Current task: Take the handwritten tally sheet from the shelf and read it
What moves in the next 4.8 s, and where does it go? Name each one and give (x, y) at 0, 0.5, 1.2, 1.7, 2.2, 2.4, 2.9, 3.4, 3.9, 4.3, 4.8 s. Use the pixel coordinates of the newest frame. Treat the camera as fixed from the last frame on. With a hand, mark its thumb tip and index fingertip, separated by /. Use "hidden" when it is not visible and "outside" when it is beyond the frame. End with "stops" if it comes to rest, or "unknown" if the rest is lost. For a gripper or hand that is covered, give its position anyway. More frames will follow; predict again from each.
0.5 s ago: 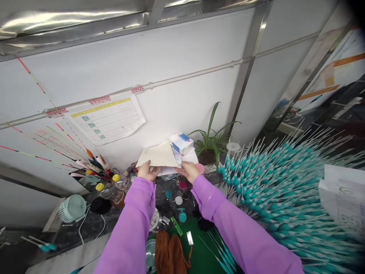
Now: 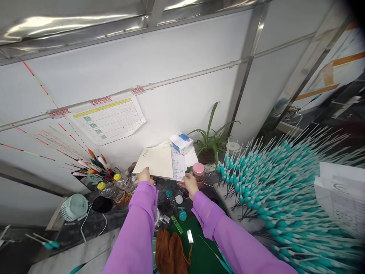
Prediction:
handwritten tally sheet: (177, 167) (176, 174) (191, 208) outside hidden hidden hidden hidden hidden hidden hidden
cream notebook: (156, 161) (157, 162) (160, 164) (153, 173) (153, 173) (153, 173) (153, 173) (153, 173) (153, 173) hidden hidden
left hand: (149, 166)/(140, 166) (151, 171)/(145, 168) (154, 179)/(154, 180) outside/(144, 268) unknown
right hand: (181, 177)/(181, 174) (183, 185)/(183, 179) (213, 227)/(207, 216) outside unknown

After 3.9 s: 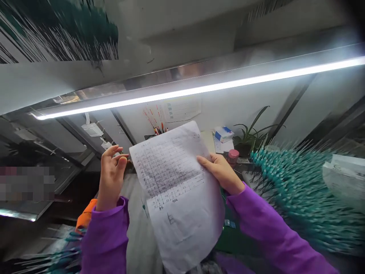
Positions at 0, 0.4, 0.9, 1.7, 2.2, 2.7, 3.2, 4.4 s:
handwritten tally sheet: (180, 194) (180, 188) (179, 196) (183, 201) (186, 204) stops
left hand: (128, 160)/(124, 149) (156, 200)/(147, 178) (155, 205)/(140, 179) (139, 173)/(141, 169) (142, 171)/(143, 171) (144, 174)/(145, 171) stops
right hand: (198, 158)/(194, 161) (204, 158)/(198, 157) (202, 163)/(198, 164) (206, 168)/(201, 166) (210, 172)/(205, 170) stops

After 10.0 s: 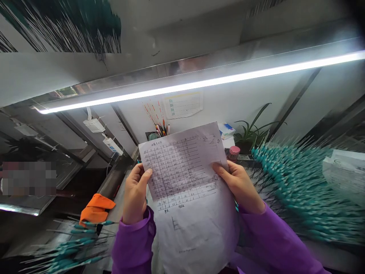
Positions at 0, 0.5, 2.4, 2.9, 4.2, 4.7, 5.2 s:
handwritten tally sheet: (190, 196) (190, 194) (223, 175) (230, 170) (255, 173) (235, 166) (201, 192)
left hand: (151, 169)/(152, 166) (151, 168)/(152, 164) (147, 229)/(148, 228) (176, 233)/(177, 232) (182, 234)/(181, 236) unknown
right hand: (214, 165)/(208, 164) (213, 164)/(207, 164) (240, 166)/(239, 163) (249, 171)/(251, 154) (276, 176)/(278, 160) (253, 168)/(253, 155) (216, 175)/(211, 170)

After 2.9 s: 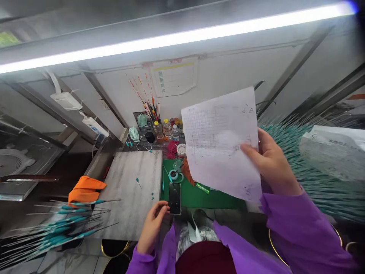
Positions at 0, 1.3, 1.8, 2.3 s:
handwritten tally sheet: (222, 145) (245, 147) (227, 141) (192, 168)
right hand: (242, 144)/(245, 127) (267, 148)/(269, 133) (245, 142)/(245, 130) (207, 151)/(202, 147)

